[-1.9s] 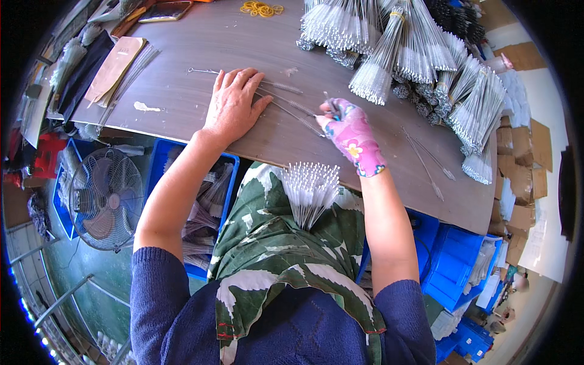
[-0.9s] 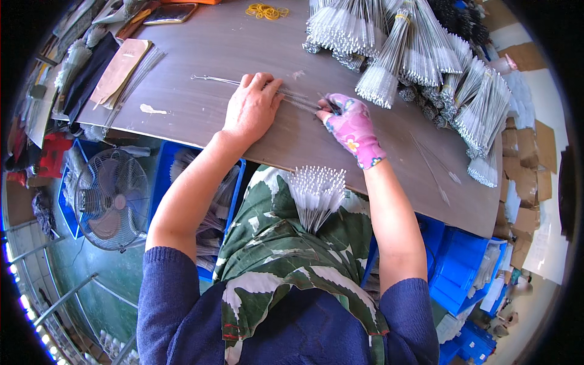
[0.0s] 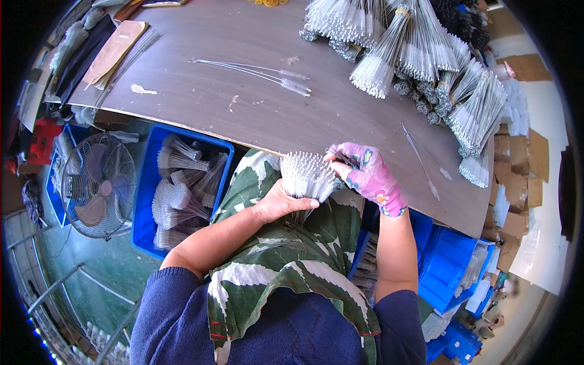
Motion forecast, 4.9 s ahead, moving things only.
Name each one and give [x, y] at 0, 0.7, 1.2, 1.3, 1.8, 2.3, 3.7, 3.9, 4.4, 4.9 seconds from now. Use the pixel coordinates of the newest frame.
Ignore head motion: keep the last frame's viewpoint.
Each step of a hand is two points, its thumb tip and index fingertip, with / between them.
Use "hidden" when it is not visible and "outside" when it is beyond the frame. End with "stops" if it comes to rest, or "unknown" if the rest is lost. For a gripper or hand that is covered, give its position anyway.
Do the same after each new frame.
banded bundle of white straw brushes: [307, 181] [309, 181] [305, 180] [308, 182] [334, 163] [345, 157] [267, 164] [240, 161] [241, 179] [246, 167]
small snips with blue handle: [345, 161] [381, 147] [334, 174] [343, 175] [400, 173] [433, 133] [352, 138] [358, 153] [395, 145] [346, 130]
single wire straw brush: hidden [325, 83] [248, 91] stops
single wire straw brush: hidden hidden hidden hidden hidden hidden [296, 142] [276, 159] [336, 112] [264, 76]
left hand: [317, 205]/[319, 182] [317, 205]/[322, 183] [321, 205]/[324, 182] [318, 202]/[323, 181] [351, 199]/[357, 168] [367, 170]/[366, 152] [286, 144]/[287, 150] [254, 133]/[263, 139] [240, 158]/[262, 165] [251, 160]/[269, 159]
right hand: [334, 162]/[331, 159] [398, 105]/[394, 105] [324, 179]/[329, 168] [327, 183]/[331, 171] [374, 175]/[382, 157] [416, 121]/[404, 126] [352, 83]/[350, 86] [372, 89]/[367, 95] [413, 110]/[406, 121] [354, 93]/[349, 91]

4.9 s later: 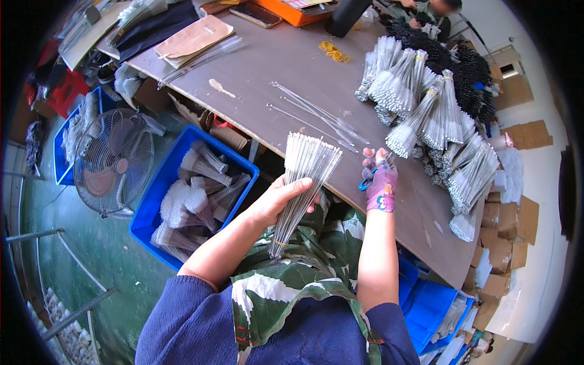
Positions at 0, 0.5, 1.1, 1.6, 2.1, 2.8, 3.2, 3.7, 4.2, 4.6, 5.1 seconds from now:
banded bundle of white straw brushes: [302, 184] [411, 147] [401, 159] [398, 147] [402, 150] [403, 149] [401, 149] [354, 207] [344, 208] [341, 217] [343, 219]
small snips with blue handle: [370, 177] hidden hidden hidden hidden hidden hidden hidden [378, 217] [365, 234] [380, 225]
left hand: [310, 180]/[318, 184] [414, 178]/[418, 154] [401, 186]/[405, 165] [397, 174]/[397, 165] [401, 175]/[398, 167] [404, 166]/[397, 168] [406, 167]/[399, 168] [361, 210]/[361, 216] [348, 225]/[352, 220] [341, 233]/[346, 218] [342, 235]/[347, 219]
right hand: [382, 149]/[378, 148] [453, 126]/[437, 120] [481, 128]/[469, 119] [437, 98]/[427, 106] [442, 87]/[435, 92] [454, 102]/[436, 110] [432, 112]/[419, 123] [381, 162]/[369, 172] [374, 200]/[366, 191] [369, 218]/[363, 207] [379, 218]/[375, 210]

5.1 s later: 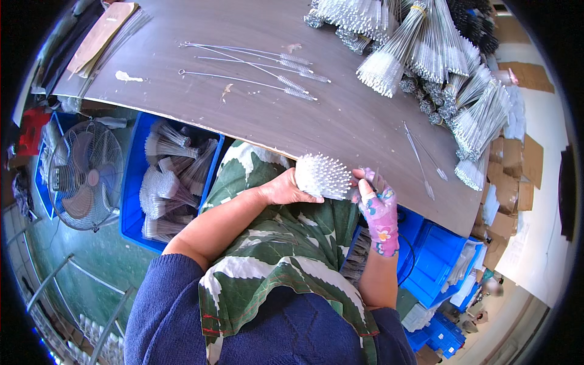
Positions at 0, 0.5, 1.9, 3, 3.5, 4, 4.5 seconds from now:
small snips with blue handle: [368, 187] [359, 189] [346, 203] [337, 203] stops
right hand: [365, 178]/[359, 167] [362, 173]/[362, 177] [352, 202]/[359, 216] [339, 200]/[338, 213] [341, 199]/[338, 212] [343, 200]/[338, 211] [339, 198]/[332, 204]

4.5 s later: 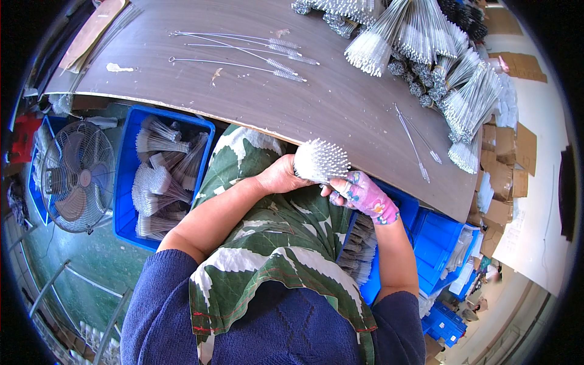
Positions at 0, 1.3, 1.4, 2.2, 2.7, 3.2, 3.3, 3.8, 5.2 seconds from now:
banded bundle of white straw brushes: hidden [330, 171] [327, 175] [355, 180] [355, 180] [355, 180] [355, 180] [355, 180] [318, 162]
small snips with blue handle: [328, 187] [358, 163] [361, 170] [351, 191] [338, 186] [334, 186] [334, 185] [334, 187] [338, 195]
right hand: [333, 180]/[326, 188] [349, 169]/[346, 149] [350, 175]/[347, 153] [346, 198]/[343, 193] [320, 179]/[322, 176] [318, 181]/[320, 177] [317, 182]/[319, 179] [317, 184]/[318, 181] [334, 193]/[332, 179]

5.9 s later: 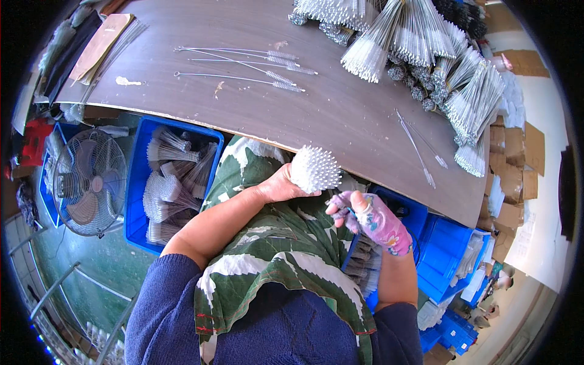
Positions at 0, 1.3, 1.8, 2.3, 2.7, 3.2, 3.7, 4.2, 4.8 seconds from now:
small snips with blue handle: [347, 205] [326, 195] [324, 195] [328, 196] stops
right hand: [348, 195]/[335, 202] [331, 192]/[326, 206] [329, 193]/[324, 208] [334, 195]/[328, 210] [331, 193]/[324, 208] [330, 195]/[323, 209] [330, 196]/[323, 211] [335, 187]/[324, 206] [335, 198]/[332, 206]

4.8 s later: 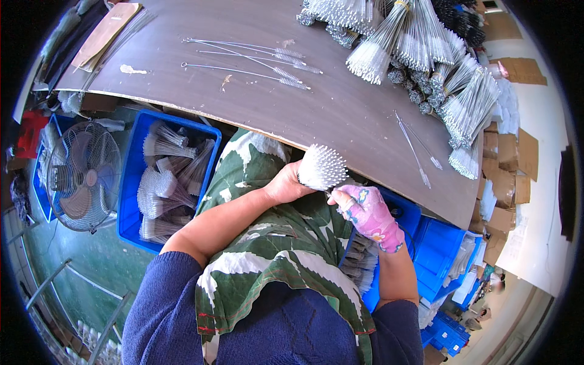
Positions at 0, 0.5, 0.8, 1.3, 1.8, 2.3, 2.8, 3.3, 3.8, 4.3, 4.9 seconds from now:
banded bundle of white straw brushes: [321, 169] [321, 169] [321, 169] [321, 169] [323, 169] [337, 163] [334, 166] [331, 164] [311, 165] stops
small snips with blue handle: [329, 194] [334, 193] [333, 194] [345, 186] [351, 179] [377, 174] [378, 172] [360, 174] [338, 185] [347, 190] [333, 185]
right hand: [338, 194]/[333, 202] [339, 195]/[340, 204] [342, 195]/[342, 205] [352, 181]/[354, 199] [357, 172]/[356, 192] [361, 175]/[362, 166] [363, 171]/[366, 161] [332, 179]/[351, 147] [316, 192]/[342, 158] [352, 185]/[338, 189] [339, 186]/[333, 197]

